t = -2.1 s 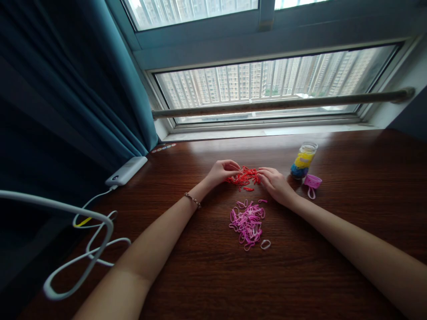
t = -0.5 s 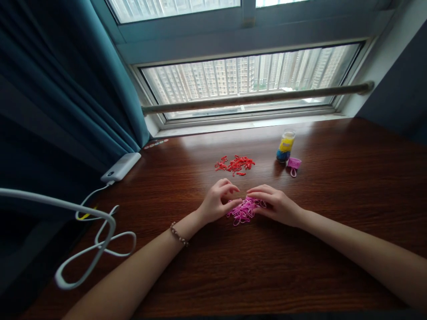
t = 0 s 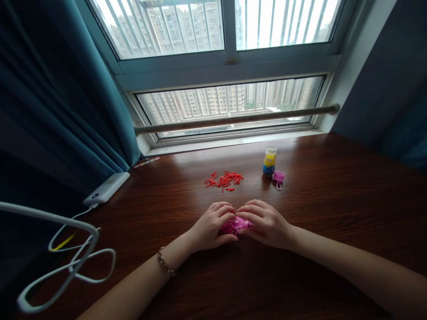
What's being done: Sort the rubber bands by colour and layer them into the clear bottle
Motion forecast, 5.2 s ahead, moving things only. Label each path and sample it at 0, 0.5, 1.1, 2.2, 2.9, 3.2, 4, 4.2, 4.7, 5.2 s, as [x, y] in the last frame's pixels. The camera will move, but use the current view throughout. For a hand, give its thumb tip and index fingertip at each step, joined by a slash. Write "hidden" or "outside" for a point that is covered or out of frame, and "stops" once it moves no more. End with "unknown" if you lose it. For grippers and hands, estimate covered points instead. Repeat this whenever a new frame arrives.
clear plastic bottle: [270, 162] [270, 162] [270, 162] [270, 162] [270, 162] [270, 162] [251, 181] [256, 192] [265, 208] [262, 212]
pink rubber bands: [236, 226] [241, 224] [239, 227] [240, 228] [245, 227] [246, 227] [238, 229] [235, 230] [236, 228] [240, 231]
left hand: [238, 239]/[239, 219] [237, 234]/[239, 221] [235, 230]/[237, 221] [235, 231]/[237, 221] [239, 244]/[244, 227] [238, 236]/[243, 230] [233, 219]/[233, 221] [229, 220]/[228, 220] [230, 226]/[226, 224] [241, 211]/[240, 207]
right hand: [242, 232]/[234, 220] outside [261, 247]/[251, 229] [254, 274]/[244, 262] unknown

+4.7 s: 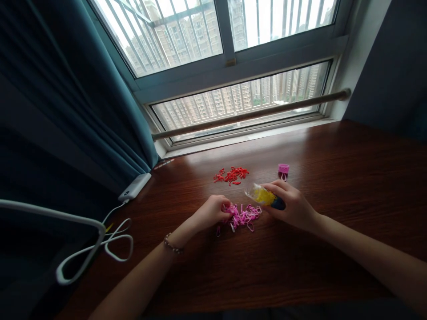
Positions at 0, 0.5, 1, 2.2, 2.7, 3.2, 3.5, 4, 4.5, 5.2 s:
clear plastic bottle: [266, 196] [264, 200] [262, 204] [264, 200] [263, 207] [263, 205] [265, 204] [252, 193] [207, 192] [215, 201]
left hand: [235, 213]/[231, 211] [241, 198]/[241, 195] [242, 198]/[241, 196] [244, 198]/[244, 197] [247, 202]/[241, 192] [246, 200]/[244, 202] [244, 202]/[251, 200] [253, 213]/[248, 184] [209, 201]/[204, 191] [214, 209]/[213, 195]
right hand: [266, 205]/[261, 187] [268, 208]/[258, 190] [265, 213]/[255, 195] [263, 210]/[257, 193] [264, 217]/[253, 199] [265, 216]/[254, 197] [264, 214]/[255, 195] [252, 201]/[248, 186] [236, 236]/[231, 205] [234, 207]/[235, 205]

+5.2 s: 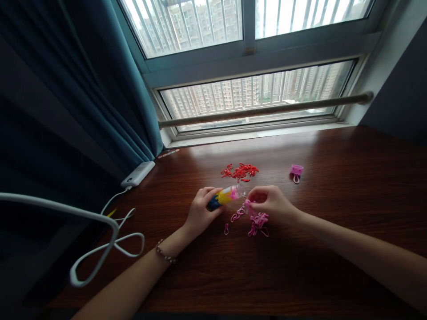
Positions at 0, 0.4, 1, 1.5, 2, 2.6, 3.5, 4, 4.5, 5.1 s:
clear plastic bottle: [225, 196] [230, 200] [232, 201] [227, 198] [229, 201] [220, 192] [225, 196] [233, 202] stops
pink rubber bands: [255, 218] [256, 219] [255, 223] [255, 223] [255, 223] [255, 223] [255, 201] [252, 196] [245, 195] [244, 196]
left hand: [223, 205]/[223, 190] [227, 210]/[227, 194] [228, 211]/[228, 194] [226, 209]/[224, 192] [229, 212]/[227, 194] [221, 202]/[217, 189] [224, 206]/[223, 190] [231, 213]/[230, 195] stops
right hand: [248, 205]/[248, 204] [251, 193]/[251, 190] [253, 195]/[252, 197] [253, 203]/[245, 191] [245, 204]/[241, 179] [258, 198]/[261, 198] [252, 202]/[250, 202] [252, 195]/[253, 192] [252, 188]/[242, 178] [265, 180]/[254, 172]

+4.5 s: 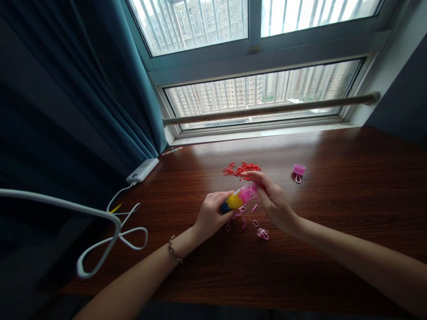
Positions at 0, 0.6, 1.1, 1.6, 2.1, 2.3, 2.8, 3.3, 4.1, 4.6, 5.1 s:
clear plastic bottle: [238, 198] [237, 198] [235, 200] [247, 197] [302, 187] [302, 189] [301, 194] [303, 193] [286, 195] [281, 204] [281, 205]
pink rubber bands: [249, 192] [247, 194] [243, 199] [252, 194] [260, 225] [262, 224] [252, 222] [261, 221] [254, 198] [266, 200] [271, 203]
left hand: [238, 212]/[236, 194] [236, 210]/[234, 193] [236, 212]/[233, 194] [244, 212]/[241, 190] [253, 208]/[263, 197] [255, 227]/[270, 214] [248, 244]/[242, 209] [271, 236]/[265, 219] [260, 205]/[260, 202] [268, 204]/[265, 198] [267, 201]/[269, 201]
right hand: [255, 186]/[245, 176] [268, 178]/[258, 170] [248, 198]/[242, 185] [245, 208]/[243, 185] [296, 183]/[296, 177] [295, 186]/[294, 177] [292, 192]/[295, 188] [293, 193]/[303, 194] [281, 209]/[282, 190] [278, 215]/[275, 199] [277, 217]/[274, 202]

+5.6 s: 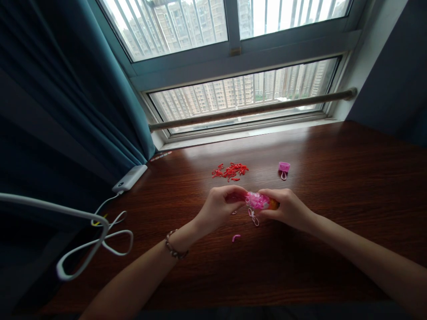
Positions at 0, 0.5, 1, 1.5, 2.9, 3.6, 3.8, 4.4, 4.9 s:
clear plastic bottle: [264, 202] [263, 206] [261, 212] [262, 214] [215, 187] [225, 194] [228, 195] [234, 201] [236, 202]
pink rubber bands: [254, 201] [256, 205] [257, 212] [258, 214] [216, 182] [228, 192] [232, 193] [243, 200] [245, 198]
left hand: [248, 203]/[249, 197] [248, 202]/[253, 203] [252, 208]/[245, 195] [256, 210]/[254, 204] [220, 201]/[215, 186] [224, 204]/[221, 188] [224, 204]/[223, 189] [227, 209]/[229, 193] [231, 214]/[231, 195]
right hand: [258, 214]/[258, 202] [258, 216]/[257, 203] [254, 228]/[253, 208] [253, 230]/[252, 209] [241, 217]/[240, 222] [257, 218]/[255, 222] [258, 215]/[256, 222] [255, 196]/[253, 195] [258, 193]/[257, 196]

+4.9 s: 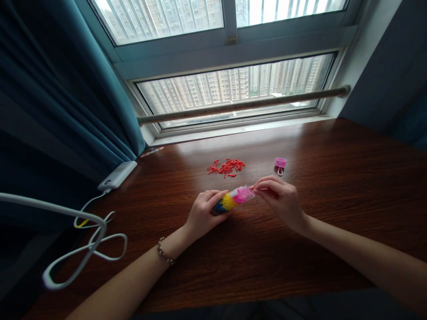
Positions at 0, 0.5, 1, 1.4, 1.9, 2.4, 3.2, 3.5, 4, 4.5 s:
clear plastic bottle: [234, 199] [232, 203] [231, 201] [233, 198] [270, 167] [274, 166] stops
pink rubber bands: [243, 195] [240, 202] [240, 199] [238, 192] [272, 164] [276, 161] stops
red rubber bands: [228, 167] [228, 167] [228, 167] [228, 167] [228, 167] [228, 167] [228, 167] [228, 167] [219, 167] [223, 174]
left hand: [228, 211]/[228, 193] [228, 213]/[228, 195] [229, 214]/[229, 194] [232, 216]/[229, 194] [227, 213]/[228, 195] [227, 211]/[230, 199] [223, 205]/[227, 198] [209, 183]/[209, 175] [216, 163]/[221, 163] [218, 167]/[224, 169]
right hand: [258, 191]/[257, 193] [251, 205]/[243, 186] [250, 203]/[248, 184] [247, 207]/[250, 179] [266, 172]/[269, 164] [271, 165]/[275, 158] [272, 172]/[288, 151] [239, 189]/[235, 177] [221, 165]/[221, 164] [223, 166]/[224, 174]

